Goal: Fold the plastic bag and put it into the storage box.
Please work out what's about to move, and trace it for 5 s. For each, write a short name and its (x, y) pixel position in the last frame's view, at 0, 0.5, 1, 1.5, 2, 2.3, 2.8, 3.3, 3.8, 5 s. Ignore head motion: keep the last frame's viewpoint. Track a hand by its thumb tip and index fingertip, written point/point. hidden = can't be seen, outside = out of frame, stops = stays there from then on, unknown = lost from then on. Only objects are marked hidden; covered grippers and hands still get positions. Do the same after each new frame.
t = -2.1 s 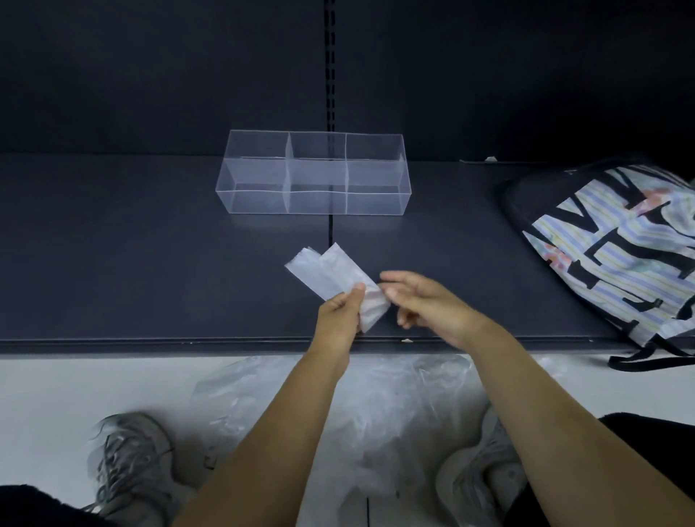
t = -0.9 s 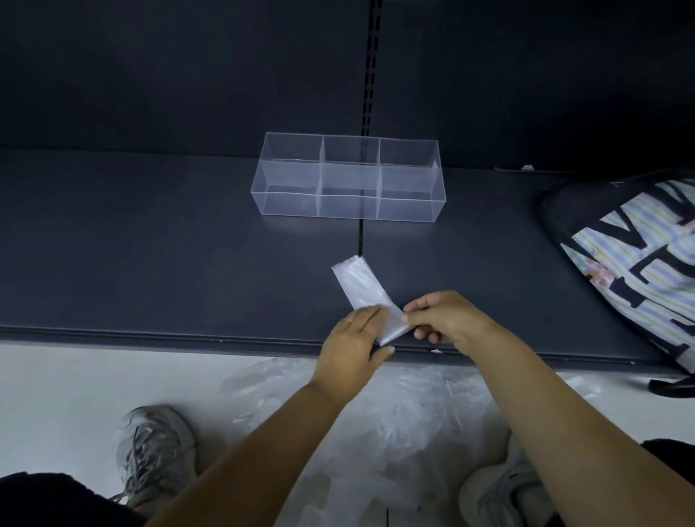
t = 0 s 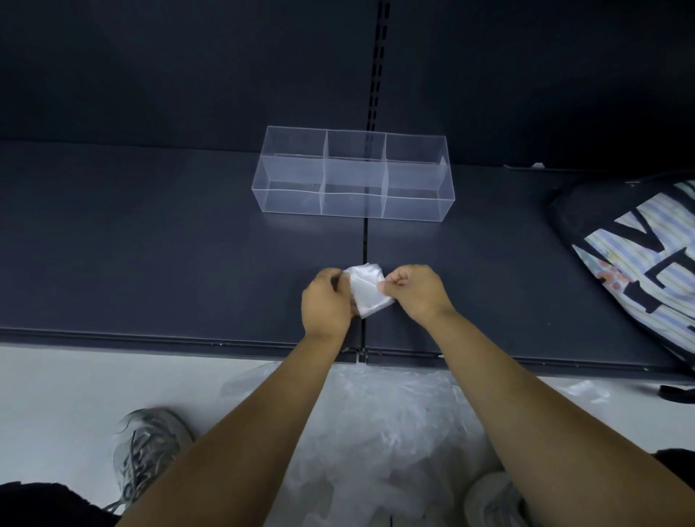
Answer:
translucent plastic bag: (368, 289) (371, 285) (369, 286) (367, 279) (411, 188) (415, 200) (421, 202) stops
translucent plastic bag: hidden hidden hidden hidden hidden hidden hidden (407, 413) (410, 358) (404, 318)
left hand: (341, 276)/(342, 277) (375, 302)/(355, 262) (377, 304)/(346, 257) (378, 308)/(333, 259) (361, 303)/(333, 260) (361, 301)/(334, 260) (360, 303)/(335, 263) (421, 379)/(403, 330) (370, 314)/(375, 340) (263, 309)/(258, 328)
right hand: (381, 285)/(383, 288) (378, 294)/(393, 285) (384, 286)/(398, 288) (381, 282)/(384, 283) (431, 177)/(436, 176) (445, 188)/(457, 178) (410, 375)/(424, 393) (409, 373)/(414, 388) (523, 282)/(521, 300) (554, 283)/(548, 313)

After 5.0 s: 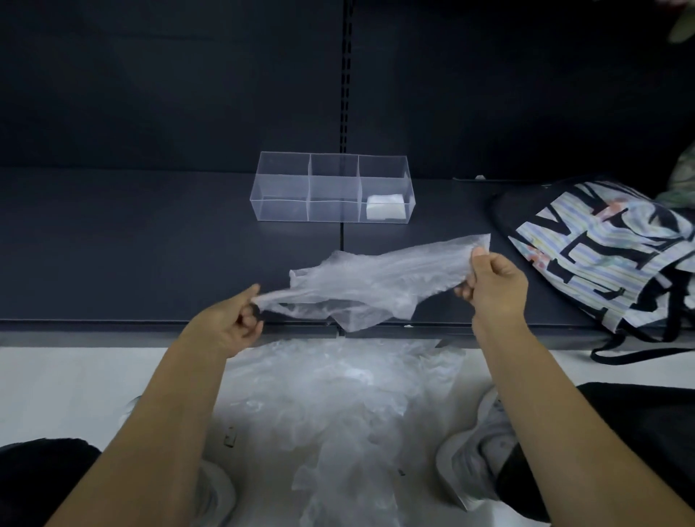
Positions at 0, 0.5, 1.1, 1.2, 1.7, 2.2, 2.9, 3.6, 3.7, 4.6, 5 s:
translucent plastic bag: (369, 283) (346, 273) (348, 292) (349, 292) (325, 282) (315, 294) (319, 286) (318, 286) (318, 287) stops
left hand: (259, 287)/(255, 300) (372, 220)/(365, 228) (290, 259)/(291, 276) (279, 267)/(273, 279) (291, 230)/(291, 244) (265, 249)/(265, 265) (252, 260)/(254, 271) (263, 322)/(264, 328) (265, 322)/(267, 328) (269, 334)/(271, 338) (269, 330)/(267, 337)
right hand: (474, 249)/(469, 267) (385, 219)/(391, 227) (395, 239)/(395, 241) (386, 228)/(384, 231) (377, 242)/(381, 236) (402, 254)/(402, 258) (442, 260)/(440, 280) (458, 317)/(449, 316) (455, 314)/(442, 329) (421, 302)/(423, 305) (424, 310)/(427, 311)

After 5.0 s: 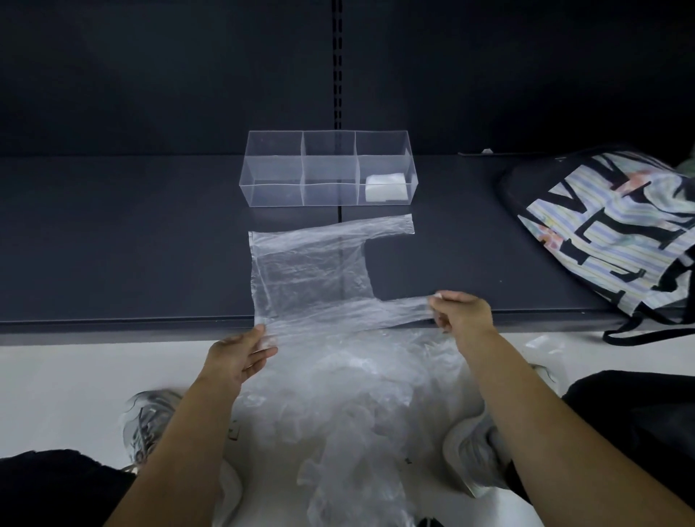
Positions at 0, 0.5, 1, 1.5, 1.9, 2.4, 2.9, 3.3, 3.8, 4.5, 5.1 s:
translucent plastic bag: (320, 280) (335, 277) (336, 281) (335, 281) (332, 277) (325, 275) (325, 254) (323, 257) (316, 256) (326, 257) (340, 260)
left hand: (267, 324)/(265, 332) (266, 311)/(259, 304) (290, 299)/(263, 270) (295, 255)/(281, 229) (282, 260)/(262, 235) (272, 332)/(281, 322) (251, 248)/(252, 262) (247, 243)/(247, 261) (294, 267)/(282, 237) (302, 281)/(281, 246) (312, 284)/(330, 260)
right hand: (429, 298)/(432, 298) (407, 282)/(410, 264) (385, 278)/(407, 251) (357, 243)/(374, 216) (410, 245)/(427, 223) (374, 318)/(372, 316) (421, 237)/(419, 244) (405, 228)/(408, 237) (334, 244)/(326, 224) (367, 265)/(371, 246) (370, 279)/(377, 260)

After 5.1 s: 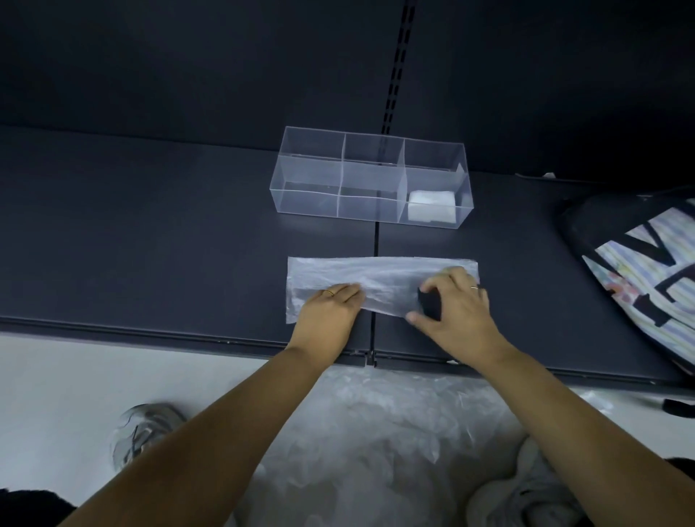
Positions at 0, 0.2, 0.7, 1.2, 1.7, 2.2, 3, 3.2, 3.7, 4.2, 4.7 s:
translucent plastic bag: (371, 284) (371, 283) (362, 279) (372, 277) (378, 276) (385, 285) (364, 278) (371, 296) (376, 299) (367, 283) (362, 284)
left hand: (339, 311)/(362, 284) (348, 306)/(360, 301) (288, 273)/(291, 289) (367, 302)/(353, 266) (366, 305)/(354, 266) (360, 308)/(353, 267) (387, 285)/(400, 285) (366, 285)/(370, 290) (383, 292)/(382, 274) (377, 296)/(384, 310) (341, 276)/(349, 285)
right hand: (408, 315)/(418, 294) (388, 327)/(383, 292) (412, 265)/(413, 280) (396, 274)/(394, 249) (467, 271)/(472, 250) (465, 299)/(467, 295) (406, 314)/(398, 302) (406, 318)/(405, 312) (402, 313)/(406, 310) (410, 289)/(410, 263) (374, 287)/(378, 287)

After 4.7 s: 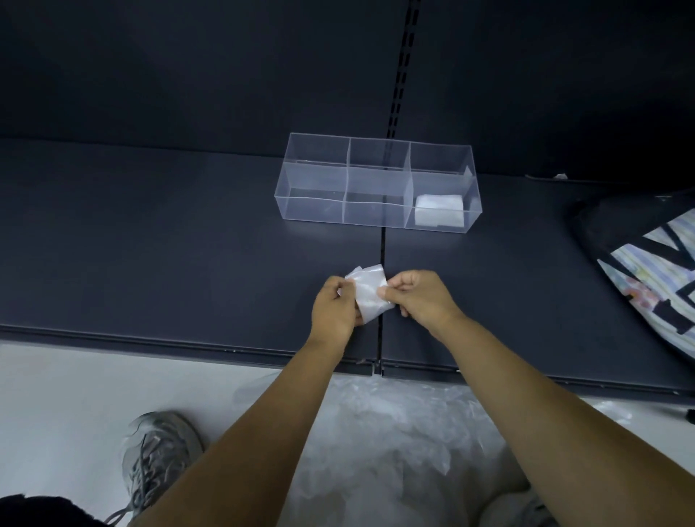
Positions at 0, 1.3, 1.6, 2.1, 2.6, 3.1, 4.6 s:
translucent plastic bag: (369, 291) (358, 290) (357, 301) (439, 199) stops
left hand: (348, 283)/(355, 292) (366, 311)/(326, 275) (378, 303)/(329, 247) (353, 263)/(351, 263) (365, 302)/(345, 277) (360, 321)/(341, 282) (378, 349)/(366, 375)
right hand: (381, 293)/(385, 295) (375, 299)/(383, 299) (372, 301)/(379, 298) (459, 199)/(466, 191) (469, 194)/(481, 183) (400, 466)/(410, 421) (583, 341)/(601, 312)

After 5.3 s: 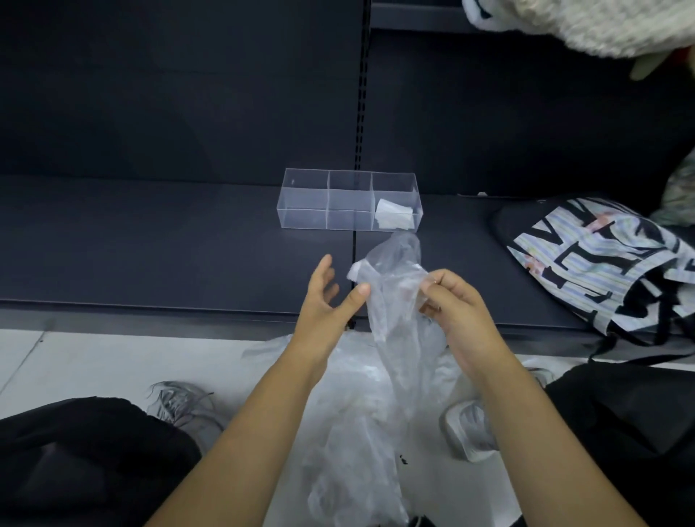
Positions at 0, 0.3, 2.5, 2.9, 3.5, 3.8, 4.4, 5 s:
translucent plastic bag: (399, 306) (388, 316) hidden (322, 284) (340, 281) (335, 279) (336, 277) (361, 282)
left hand: (369, 284)/(335, 252) (340, 275)/(347, 276) unknown
right hand: (419, 284)/(420, 296) (428, 282)/(425, 292) (421, 231)/(418, 233) (352, 242)/(347, 247) (433, 248)/(434, 240) (455, 254)/(454, 258) (387, 319)/(384, 322) (464, 307)/(470, 304)

